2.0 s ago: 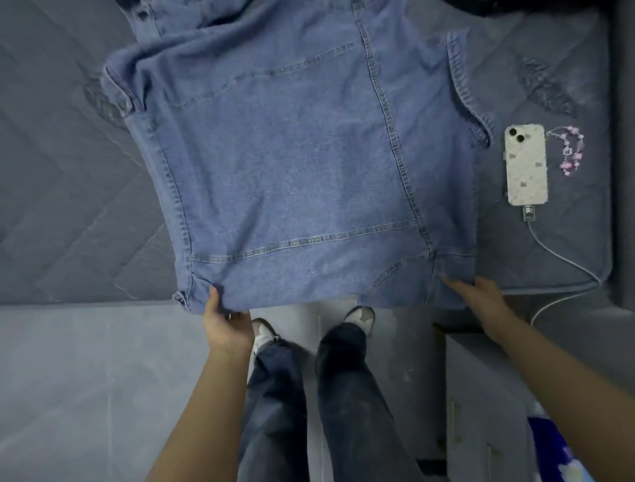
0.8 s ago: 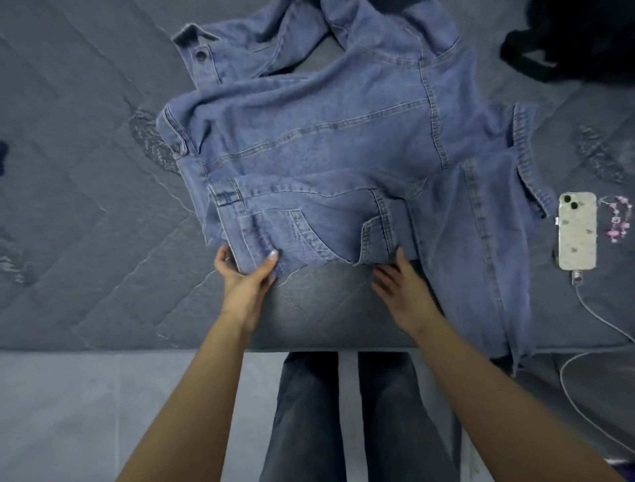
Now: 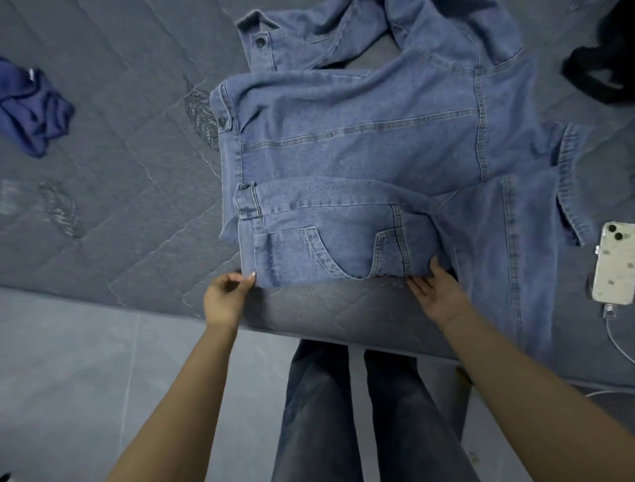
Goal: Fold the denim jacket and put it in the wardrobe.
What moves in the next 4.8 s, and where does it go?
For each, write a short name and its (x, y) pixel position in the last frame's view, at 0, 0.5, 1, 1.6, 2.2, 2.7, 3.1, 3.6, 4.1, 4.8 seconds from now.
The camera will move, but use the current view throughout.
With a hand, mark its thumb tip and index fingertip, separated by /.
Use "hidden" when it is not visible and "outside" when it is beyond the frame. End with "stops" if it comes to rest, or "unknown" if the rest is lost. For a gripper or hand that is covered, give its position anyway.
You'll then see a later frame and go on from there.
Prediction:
blue denim jacket: (392, 169) (388, 171) (387, 171) (410, 160) (405, 152) (401, 148) (388, 154) (384, 157) (389, 159) (392, 162)
left hand: (254, 275)/(247, 282) (349, 250)/(348, 218) (443, 325)/(431, 312) (404, 261)/(428, 264) (415, 187)/(419, 186) (300, 165)/(314, 151) (234, 223)/(247, 225) (251, 217)/(247, 206) (286, 224)/(269, 208) (263, 229)/(242, 227)
right hand: (428, 252)/(419, 255) (434, 284)/(427, 282) (515, 329)/(514, 329) (515, 182)/(485, 169) (492, 204)/(480, 195) (494, 211)/(481, 218) (447, 231)/(441, 224) (516, 193)/(502, 183) (524, 176)/(505, 180) (545, 215)/(534, 226)

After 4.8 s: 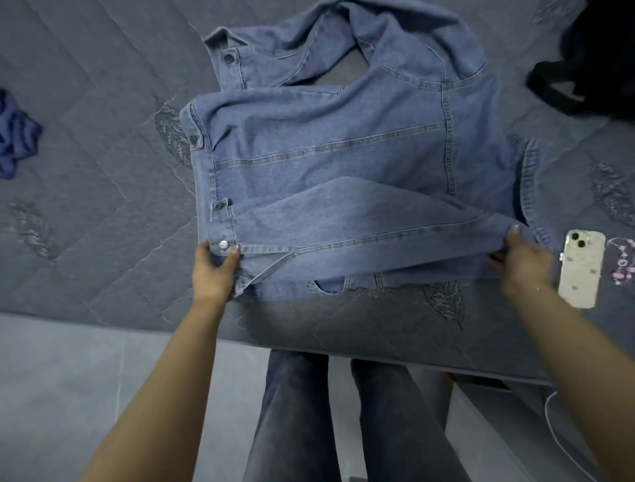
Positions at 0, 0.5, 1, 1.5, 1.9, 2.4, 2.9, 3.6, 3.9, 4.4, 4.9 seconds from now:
blue denim jacket: (362, 179) (358, 174) (362, 163) (356, 174) (353, 189) (355, 204) (348, 211) (352, 213) (344, 206) (355, 205) (376, 206)
left hand: (238, 247)/(218, 244) (340, 234)/(333, 203) (312, 181)/(309, 158) (254, 121)/(242, 112) (234, 193)/(232, 182) (230, 171)/(220, 177) (240, 186)/(225, 190) (218, 191)/(217, 186) (248, 184)/(253, 156) (290, 204)/(290, 191) (356, 129)/(370, 109)
right hand: (510, 227)/(501, 236) (396, 220)/(397, 200) (412, 168)/(413, 140) (379, 72)/(388, 55) (428, 161)/(421, 157) (344, 220)/(329, 193) (365, 225)/(350, 208) (323, 237)/(309, 222) (314, 236)/(311, 208) (365, 211)/(362, 196) (456, 166)/(448, 152)

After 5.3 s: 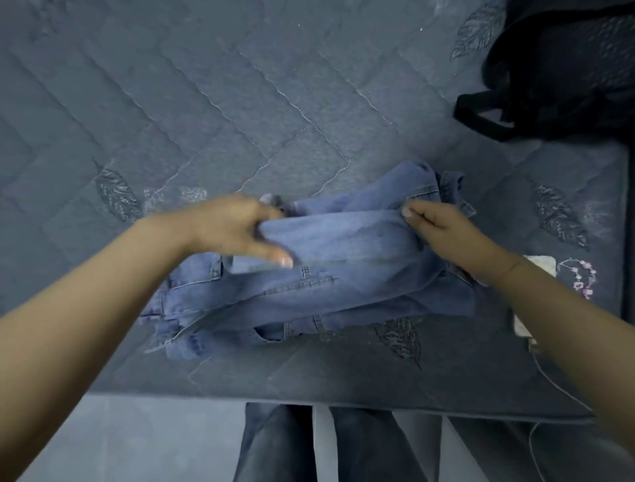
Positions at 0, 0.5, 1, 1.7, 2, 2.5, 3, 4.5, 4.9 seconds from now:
blue denim jacket: (322, 268) (314, 272) (302, 266) (310, 265) (307, 268) (339, 262) (350, 269) (211, 284) (190, 295)
left hand: (297, 264)/(272, 249) (224, 304)/(190, 298) (197, 236)/(193, 215) (327, 249)/(315, 213) (374, 294)/(372, 245) (422, 188)/(409, 167) (461, 178)/(443, 189) (186, 336)/(163, 315) (119, 359)/(97, 345)
right hand: (403, 213)/(420, 233) (380, 257)/(415, 251) (387, 210)/(398, 209) (394, 230)/(398, 202) (408, 260)/(413, 228) (451, 317)/(448, 311) (494, 272)/(471, 264) (188, 221)/(195, 189) (110, 225)/(128, 229)

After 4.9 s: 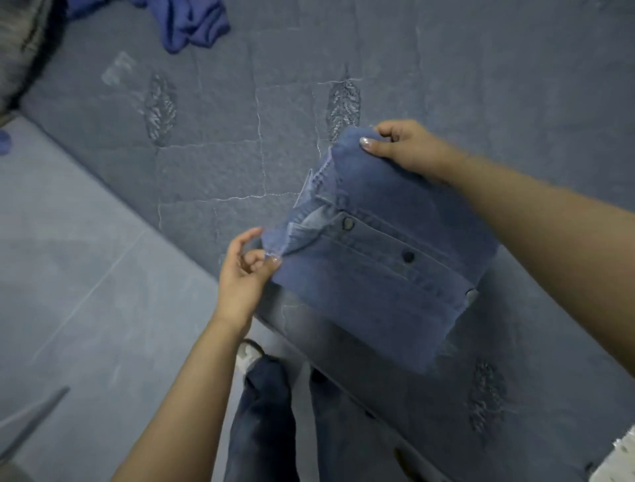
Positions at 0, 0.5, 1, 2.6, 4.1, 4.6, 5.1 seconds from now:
blue denim jacket: (382, 253) (370, 253) (368, 241) hidden hidden hidden hidden
left hand: (277, 259)/(263, 232) (342, 229)/(321, 197) (398, 247)/(373, 205) unknown
right hand: (362, 142)/(370, 156) (343, 157)/(353, 169) (434, 221)/(436, 193) unknown

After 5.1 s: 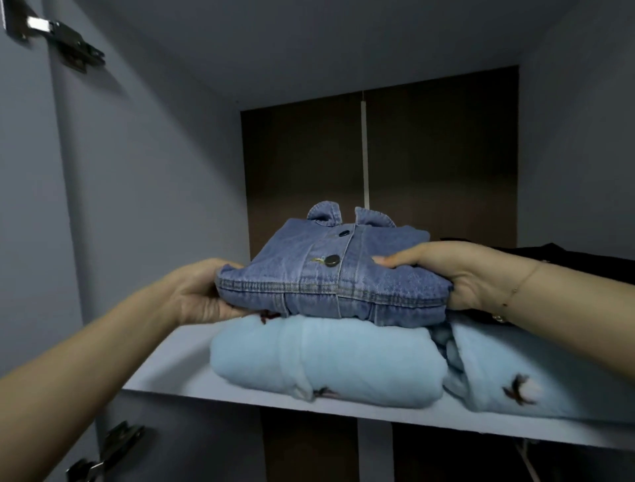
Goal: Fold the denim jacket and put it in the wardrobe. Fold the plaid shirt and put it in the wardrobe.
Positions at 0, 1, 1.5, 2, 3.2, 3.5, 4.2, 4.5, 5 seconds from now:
blue denim jacket: (337, 268) (336, 278) (332, 277) (214, 342) hidden hidden hidden hidden hidden
left hand: (246, 291)/(269, 295) (317, 250)/(302, 261) (289, 264)/(294, 261) outside unknown
right hand: (367, 269)/(370, 276) (336, 241)/(344, 272) (336, 271)/(357, 249) unknown

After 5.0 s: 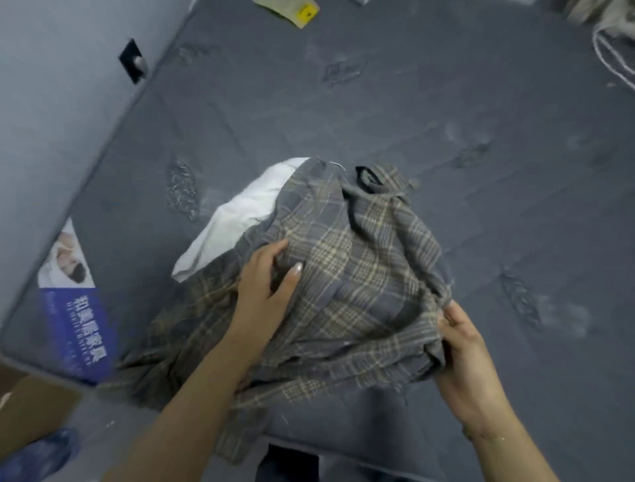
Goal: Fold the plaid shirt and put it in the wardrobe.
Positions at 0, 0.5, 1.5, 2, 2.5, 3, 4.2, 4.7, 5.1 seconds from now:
gray-brown plaid shirt: (317, 298) (387, 363) (351, 369) (349, 378) outside hidden hidden hidden hidden
left hand: (297, 265)/(290, 241) (431, 308)/(397, 275) (306, 321)/(319, 309) (336, 290)/(333, 298) outside unknown
right hand: (428, 314)/(414, 293) (490, 412)/(481, 402) (445, 374)/(440, 371) (429, 360)/(418, 353) outside unknown

